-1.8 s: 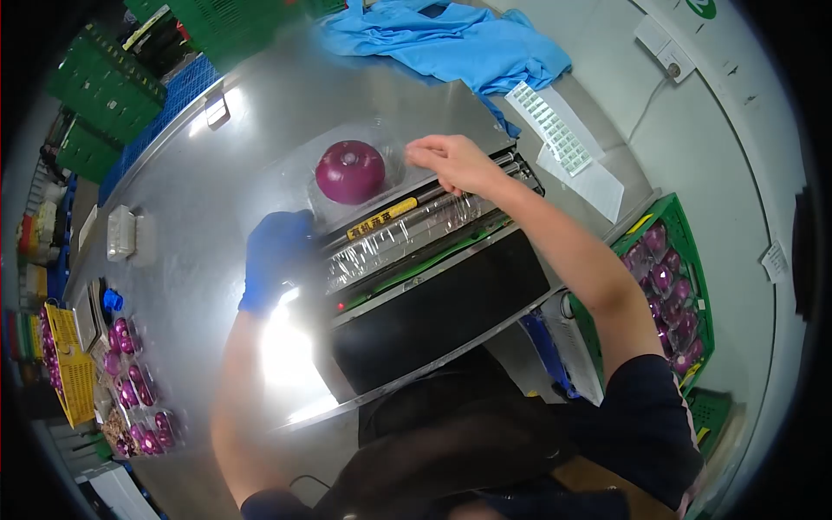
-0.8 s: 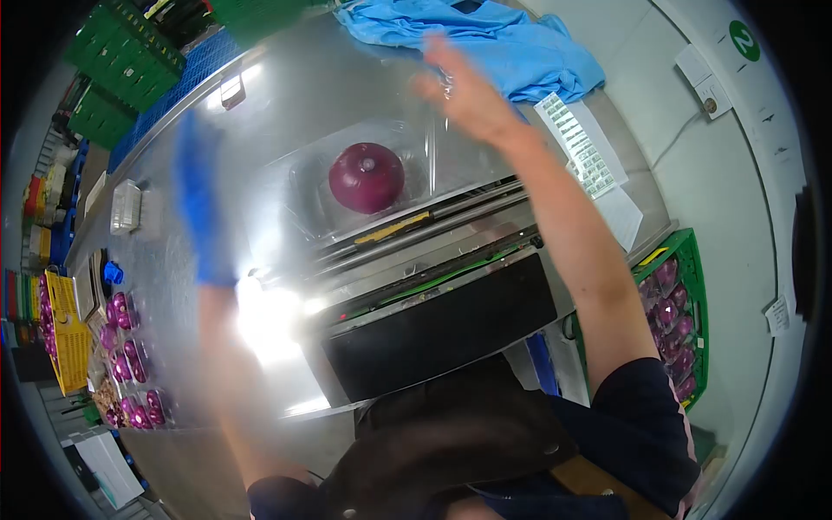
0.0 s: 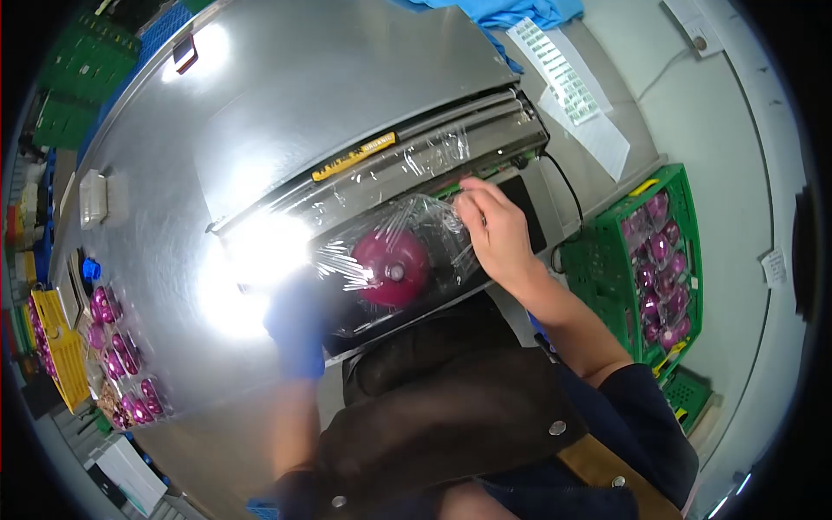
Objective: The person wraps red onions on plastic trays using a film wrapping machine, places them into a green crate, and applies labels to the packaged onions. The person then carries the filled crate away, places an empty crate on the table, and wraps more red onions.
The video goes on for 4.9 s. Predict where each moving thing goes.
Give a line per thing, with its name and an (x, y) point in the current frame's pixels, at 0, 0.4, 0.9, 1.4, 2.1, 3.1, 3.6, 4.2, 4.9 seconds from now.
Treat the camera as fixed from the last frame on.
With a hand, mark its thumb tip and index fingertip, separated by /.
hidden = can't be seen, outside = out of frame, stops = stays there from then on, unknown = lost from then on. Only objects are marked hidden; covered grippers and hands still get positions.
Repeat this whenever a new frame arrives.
clear tray with one red onion: (391, 268) (410, 346) (405, 350) (396, 392) (478, 394) (632, 270) hidden hidden hidden
clear tray with two red onions: (151, 396) (151, 396) (151, 396) (151, 396) (151, 396) (151, 396) (151, 396) (151, 396) (160, 373)
clear wrapping film: (383, 201) (380, 176) stops
left hand: (299, 276)/(308, 273) (309, 359)/(315, 374) (310, 361)/(320, 374) (306, 385)/(313, 390) (511, 382)/(513, 329) (534, 290)/(528, 267) (398, 316)/(400, 288) (168, 393)/(173, 387) (192, 387)/(190, 390)
right hand: (458, 207)/(465, 201) (501, 283)/(509, 296) (474, 302)/(477, 309) (384, 382)/(356, 371) (506, 348)/(483, 330) (654, 257)/(643, 275) (660, 267)/(659, 265) (266, 384)/(264, 380) (203, 356)/(194, 342)

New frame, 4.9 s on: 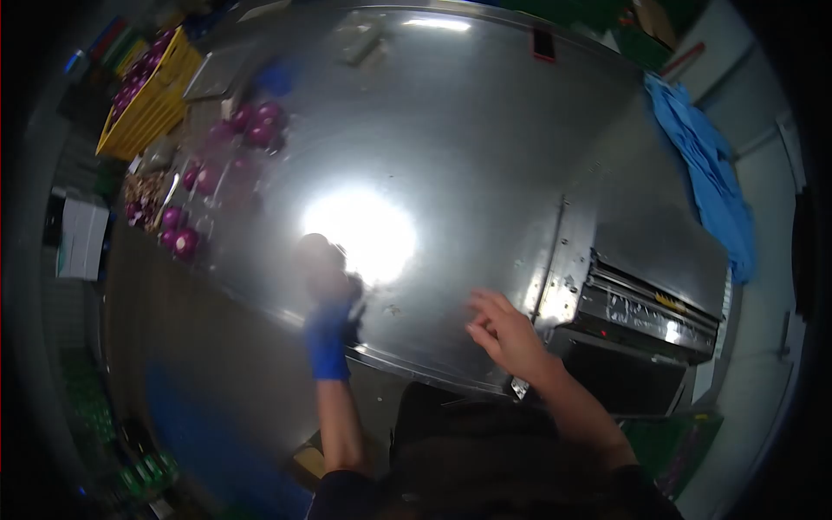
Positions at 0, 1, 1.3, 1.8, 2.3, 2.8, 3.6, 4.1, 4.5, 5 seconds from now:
clear tray with two red onions: (325, 270) (426, 279) (416, 239) (480, 203) stops
clear tray with one red onion: (185, 243) (185, 243) (185, 243) (185, 238) (346, 288) (431, 309) (711, 275) (711, 275) (707, 277) (658, 391)
clear wrapping film: (650, 316) (650, 316) (650, 316) (650, 316) (650, 316) (650, 316) (650, 316) (685, 311) (631, 260) (603, 335)
left hand: (335, 312)/(332, 313) (366, 262)/(369, 269) (277, 250)/(273, 242) (212, 245)/(205, 238) (359, 327)/(360, 307) (376, 316)/(376, 311) (630, 281)/(655, 260) (682, 316)/(680, 298) (675, 238)/(657, 218) (622, 365)/(611, 363)
right hand: (473, 330)/(472, 308) (484, 269)/(475, 257) (462, 222)/(456, 219) (523, 180)/(527, 166) (382, 275)/(387, 259) (472, 307)/(483, 280) (716, 320)/(721, 302) (757, 349)/(756, 344) (724, 263)/(712, 267) (682, 380)/(674, 383)

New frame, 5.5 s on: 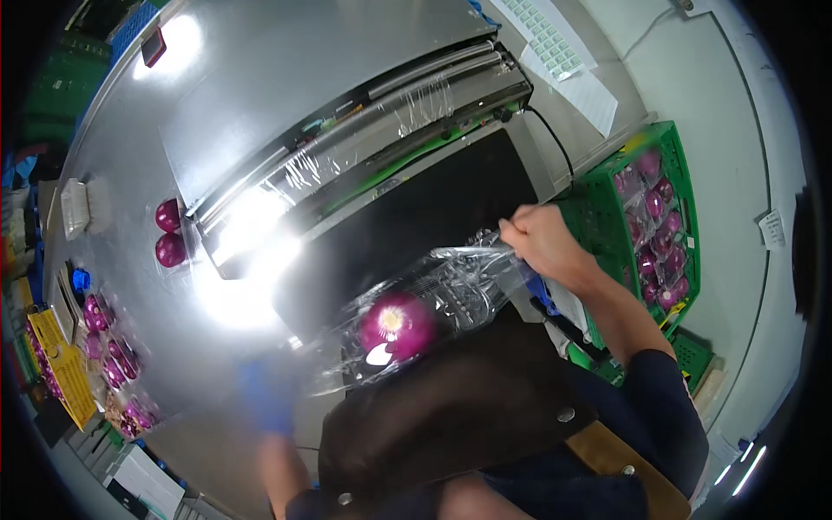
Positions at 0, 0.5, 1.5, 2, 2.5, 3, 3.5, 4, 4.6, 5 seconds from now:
clear tray with one red onion: (406, 320) (409, 367) (675, 282) (634, 267) hidden hidden hidden hidden hidden hidden
clear tray with one red onion: (92, 347) (92, 347) (92, 347) (92, 347) (92, 347) (92, 347) (89, 342) (113, 341) (161, 338) (221, 330)
left hand: (283, 340)/(293, 356) (368, 295)/(362, 292) (587, 315)/(598, 284) (553, 303)/(560, 270) (184, 345)/(181, 323) (125, 387)/(124, 391) (90, 348)/(64, 334) (89, 342)/(83, 345) (168, 350)/(138, 348) (198, 371)/(188, 366)
right hand: (498, 227)/(512, 242) (409, 343)/(396, 340) (690, 284)/(679, 281) (646, 257)/(634, 262) (573, 211)/(559, 203) (202, 343)/(207, 342) (202, 340)/(201, 338) (202, 340)/(199, 337) (173, 311)/(184, 315) (212, 317)/(210, 303)

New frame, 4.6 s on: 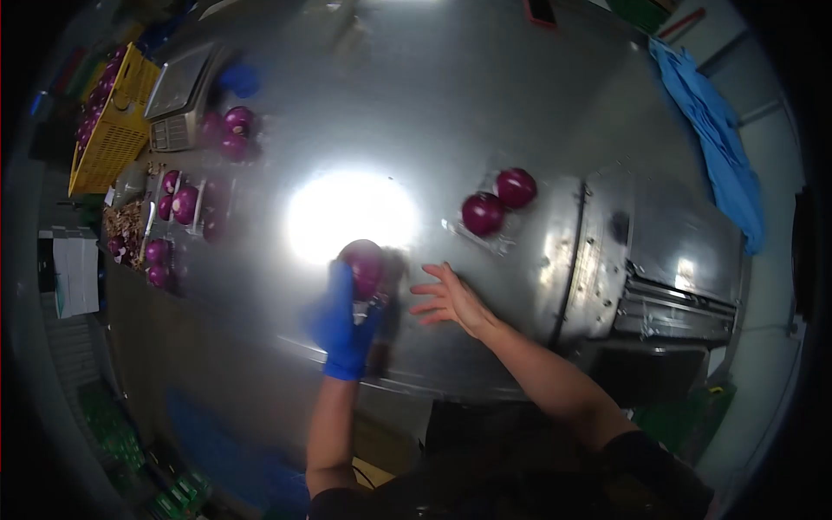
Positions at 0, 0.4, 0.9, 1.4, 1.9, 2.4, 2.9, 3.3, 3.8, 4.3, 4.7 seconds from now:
clear tray with one red onion: (361, 273) (459, 334) (711, 294) (727, 271) (727, 271) (727, 273) (684, 379) (660, 394) (629, 428) (603, 441) (628, 485)
clear wrapping film: (678, 324) (678, 324) (678, 324) (682, 316) (692, 325) (661, 229) (641, 317) (638, 279) stops
left hand: (371, 300)/(344, 267) (407, 359)/(384, 339) (678, 292)/(673, 279) (671, 287)/(687, 260) (668, 369)/(678, 350) (699, 238)/(683, 217) (653, 378)/(648, 371) (606, 356)/(591, 357) (556, 401)/(544, 417) (571, 424)/(574, 408) (630, 463)/(636, 449)
right hand: (435, 274)/(421, 280) (489, 326)/(484, 306) (733, 300)/(731, 284) (739, 299)/(738, 284) (752, 360)/(748, 356) (743, 263)/(727, 255) (705, 370)/(695, 369) (702, 382)/(697, 379) (678, 404)/(669, 417) (621, 431)/(610, 431) (637, 457)/(632, 441)

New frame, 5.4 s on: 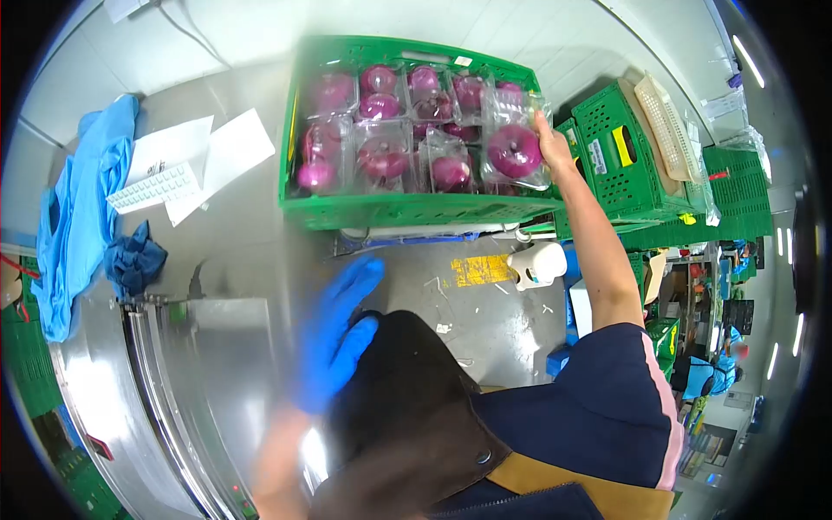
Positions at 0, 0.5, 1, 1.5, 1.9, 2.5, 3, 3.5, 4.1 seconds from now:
clear tray with one red onion: (450, 169) (453, 152) (445, 159) hidden hidden hidden hidden hidden hidden
clear tray with one red onion: (514, 147) (508, 169) (483, 174) hidden hidden hidden hidden hidden hidden
clear tray with one red onion: hidden hidden hidden hidden hidden outside outside outside (128, 445)
left hand: (376, 321)/(379, 271) (463, 184)/(485, 178) (442, 173)/(457, 168) (354, 292)/(350, 246) outside outside outside outside (160, 501)/(151, 490)
right hand: (536, 113)/(529, 131) (522, 135)/(528, 149) (495, 144)/(501, 157) (514, 143)/(518, 139) (259, 499)/(263, 496) outside outside outside (116, 461)/(108, 416)

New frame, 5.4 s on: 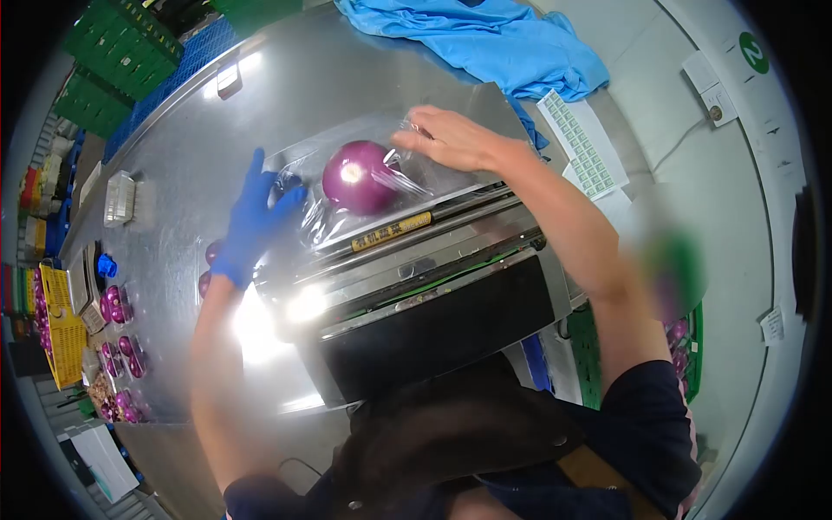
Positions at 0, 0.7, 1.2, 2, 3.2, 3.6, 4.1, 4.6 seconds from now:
clear tray with one red onion: (360, 179) (421, 349) (424, 407) (456, 470) (665, 434) (652, 428) stops
clear wrapping film: (370, 201) (413, 284) (424, 224) hidden hidden hidden hidden hidden
left hand: (293, 194)/(290, 178) (325, 351)/(332, 352) (360, 411)/(359, 407) (479, 434)/(484, 418) (633, 418)/(647, 423) unknown
right hand: (400, 140)/(414, 136) (491, 292)/(494, 296) (477, 369)/(481, 371) (521, 434)/(513, 416) (667, 420)/(667, 429) (659, 418)/(657, 421) stops

